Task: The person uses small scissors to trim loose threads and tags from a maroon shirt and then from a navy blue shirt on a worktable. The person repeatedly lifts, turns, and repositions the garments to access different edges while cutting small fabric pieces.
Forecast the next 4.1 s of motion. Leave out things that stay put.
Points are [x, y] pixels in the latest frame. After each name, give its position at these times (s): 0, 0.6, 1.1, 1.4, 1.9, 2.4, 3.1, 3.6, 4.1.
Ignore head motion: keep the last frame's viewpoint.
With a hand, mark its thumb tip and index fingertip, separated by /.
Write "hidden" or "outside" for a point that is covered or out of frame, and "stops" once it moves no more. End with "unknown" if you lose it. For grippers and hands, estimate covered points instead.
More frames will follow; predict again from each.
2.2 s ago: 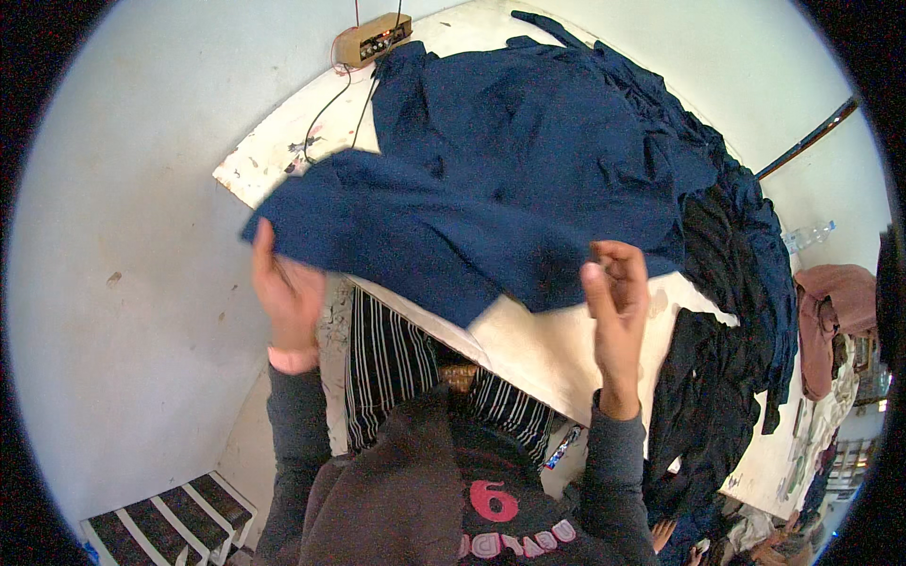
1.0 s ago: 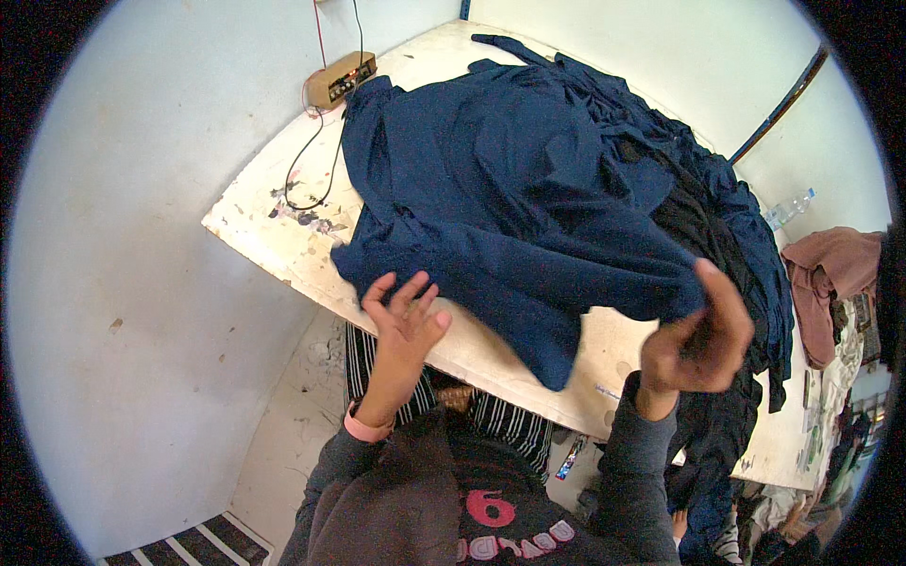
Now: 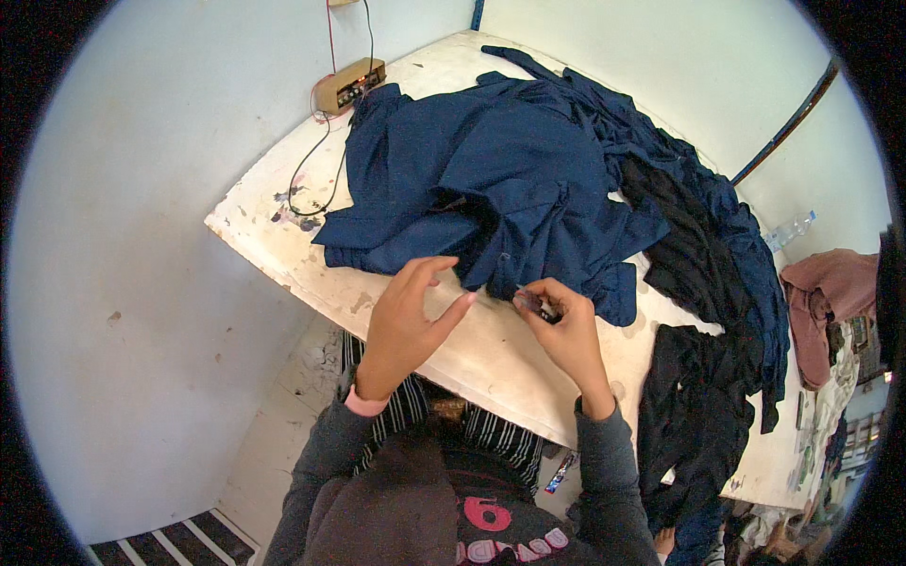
navy blue shirt: [488, 198] [497, 199] [490, 208] [482, 208] [486, 207] [488, 206] [499, 210] [494, 220] [499, 222]
small black thread scissors: [542, 308] [524, 349] [490, 337] [487, 337] [511, 346] [472, 336] [678, 292] [631, 288] [497, 447]
left hand: [469, 296]/[449, 261] [430, 285]/[439, 296] [404, 330]/[417, 335] [451, 337]/[435, 304] [459, 338]/[456, 333] [451, 342]/[448, 341] [415, 259]/[424, 247] [412, 297]/[431, 284] [426, 305]/[427, 276]
right hand: [522, 310]/[525, 293] [495, 356]/[508, 328] [477, 343]/[488, 322] [476, 343]/[488, 320] [500, 351]/[509, 331] [481, 347]/[480, 328] [674, 307]/[688, 282] [613, 286]/[614, 264] [499, 450]/[475, 431]

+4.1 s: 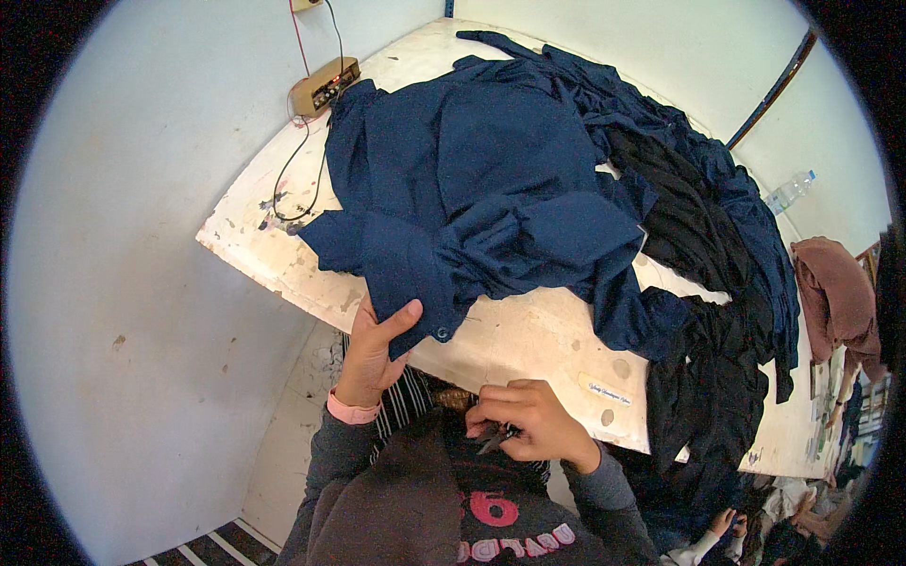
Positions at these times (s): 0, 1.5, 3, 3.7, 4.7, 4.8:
navy blue shirt: [474, 205] [479, 213] [479, 212] [484, 210] [485, 223] [485, 222]
small black thread scissors: [497, 437] [575, 369] [518, 357] [524, 377] [550, 356] [547, 356]
left hand: [411, 298]/[411, 268] [405, 293]/[440, 279] [433, 322]/[441, 289] [430, 325]/[439, 289] [424, 341]/[407, 270] [434, 351]/[432, 283]
right hand: [499, 440]/[472, 422] [531, 360]/[540, 335] [501, 366]/[514, 342] [497, 385]/[508, 355] [506, 352]/[504, 337] [505, 354]/[502, 338]

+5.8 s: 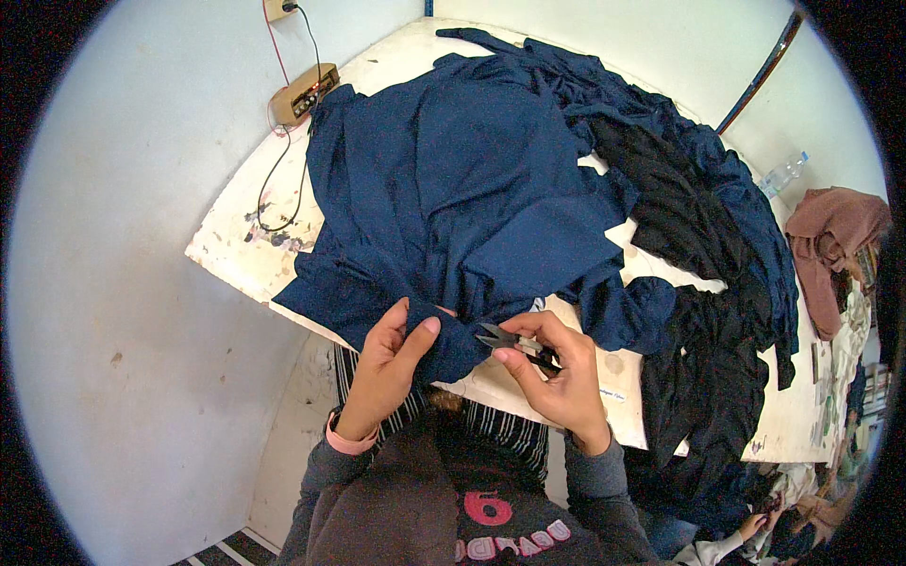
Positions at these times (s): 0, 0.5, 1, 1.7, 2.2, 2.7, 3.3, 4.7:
navy blue shirt: [460, 212] [457, 211] [452, 215] [455, 215] [457, 210] [452, 213] [446, 242] [457, 242]
small black thread scissors: [518, 347] [494, 373] [508, 346] [508, 356] [520, 360] [510, 344] [689, 398] [527, 347]
left hand: [433, 321]/[446, 305] [433, 314]/[450, 302] [438, 316]/[455, 308] [432, 315]/[448, 298] [405, 305]/[426, 310] [420, 311]/[438, 319] [382, 334]/[397, 301] [466, 350]/[473, 341]
right hand: [494, 354]/[508, 329] [488, 368]/[483, 340] [497, 361]/[508, 335] [485, 365]/[499, 345] [489, 354]/[504, 334] [490, 343]/[505, 332] [679, 376]/[703, 363] [510, 350]/[523, 335]

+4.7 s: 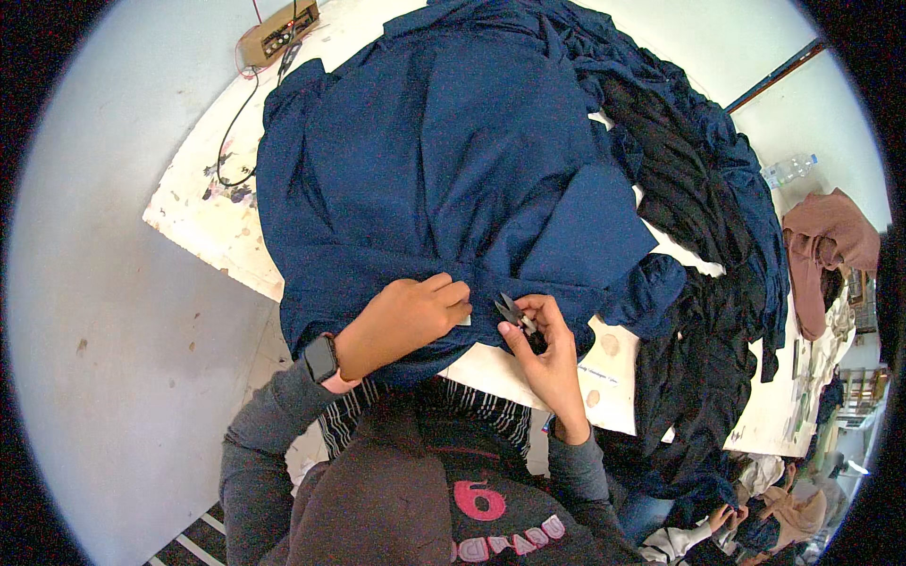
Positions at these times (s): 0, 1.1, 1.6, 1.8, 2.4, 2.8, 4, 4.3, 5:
navy blue shirt: [446, 198] [442, 200] [445, 198] [440, 196] [429, 200] [428, 209] [416, 215] stops
small black thread scissors: [521, 323] [510, 327] [499, 326] [485, 319] [463, 306] hidden [444, 323] [346, 352] [471, 337]
left hand: [451, 322]/[460, 311] [384, 263]/[386, 251] [412, 300]/[408, 294] [408, 291]/[401, 287] [368, 264]/[373, 261] [222, 357]/[209, 344] [300, 332]/[296, 326] [330, 358]/[323, 343] [362, 429]/[365, 410]
right hand: [501, 325]/[517, 309] [481, 317]/[499, 323] [479, 320]/[500, 321] [464, 320]/[486, 315] [431, 300]/[449, 300] [453, 297]/[461, 303] [416, 326]/[425, 299] [351, 359]/[342, 334] [460, 365]/[458, 308]

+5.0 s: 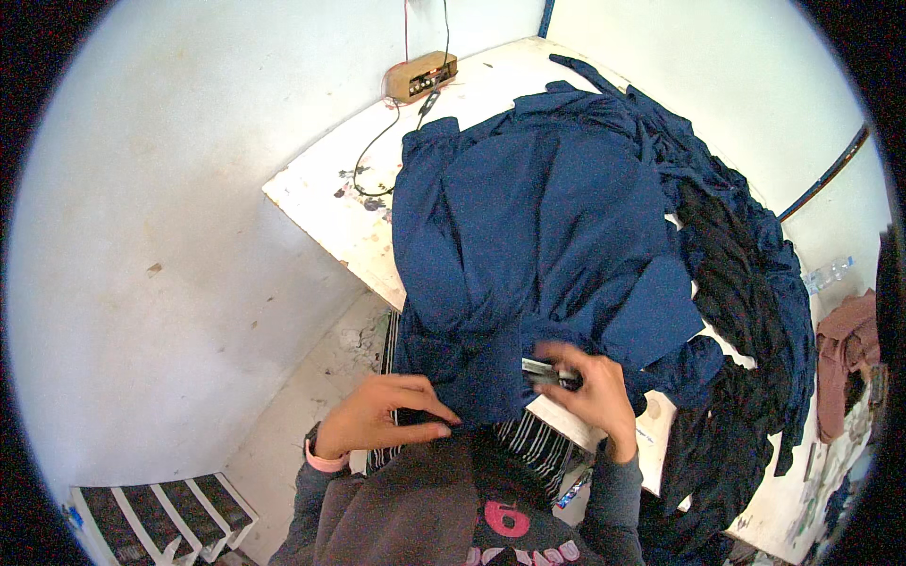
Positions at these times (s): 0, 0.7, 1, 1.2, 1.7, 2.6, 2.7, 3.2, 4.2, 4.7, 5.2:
navy blue shirt: [535, 266] [549, 270] [545, 275] [549, 278] [537, 284] [553, 284] [553, 284] stops
small black thread scissors: [549, 374] [580, 430] [580, 441] [594, 447] [504, 449] [557, 388] [560, 382] [569, 384] [556, 379] [542, 392] [539, 394]
left hand: [440, 427]/[448, 412] [477, 178]/[490, 169] [420, 220]/[461, 201] [411, 251]/[428, 213] [432, 331]/[416, 341] [492, 372]/[474, 336] [492, 373]/[474, 339] [499, 380]/[486, 346] [495, 377]/[488, 362] [492, 379]/[495, 370] [491, 386]/[500, 377]
right hand: [534, 396]/[544, 348] [549, 444]/[550, 414] [552, 460]/[548, 428] [559, 458]/[556, 422] [485, 464]/[487, 445] [523, 374]/[529, 350] [528, 370]/[535, 357] [537, 365]/[546, 353] [537, 378]/[555, 361] [522, 388]/[550, 378] [521, 394]/[552, 383]

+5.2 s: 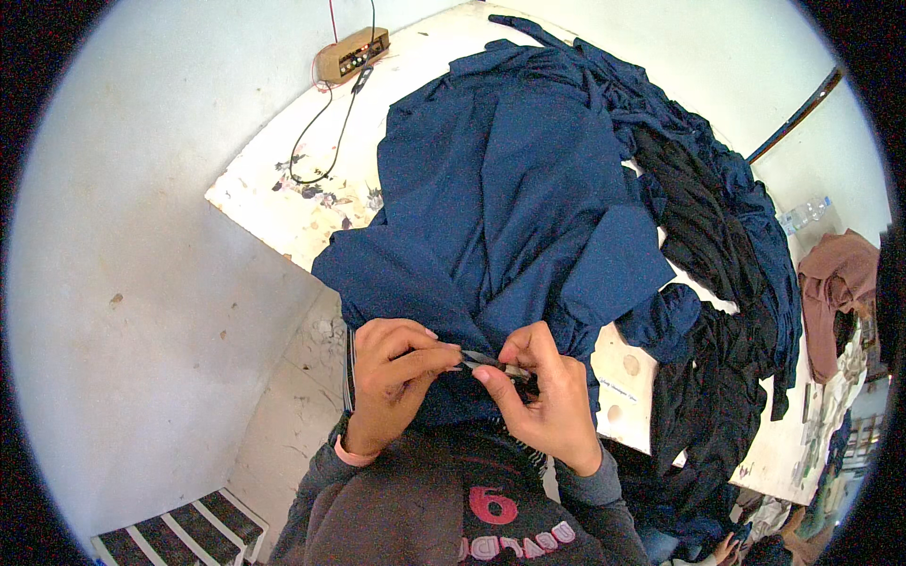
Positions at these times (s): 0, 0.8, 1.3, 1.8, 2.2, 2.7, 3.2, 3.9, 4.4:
small black thread scissors: [497, 368] [496, 372] [557, 319] [539, 327] [578, 301] [542, 329] [506, 341] [497, 338] [489, 343]
left hand: [447, 364]/[454, 354] [451, 341]/[458, 321] [472, 377]/[468, 361] [445, 345]/[442, 315] [445, 364]/[443, 323] [440, 352]/[429, 277] [446, 347]/[439, 282] [452, 351]/[446, 289] [462, 361]/[434, 286]
right hand: [477, 370]/[510, 354] [470, 361]/[499, 329] [514, 317]/[533, 292] [495, 334]/[505, 318] [544, 290]/[548, 284] [510, 324]/[537, 302] [498, 350]/[510, 325] [503, 350]/[507, 328] [491, 356]/[501, 327]

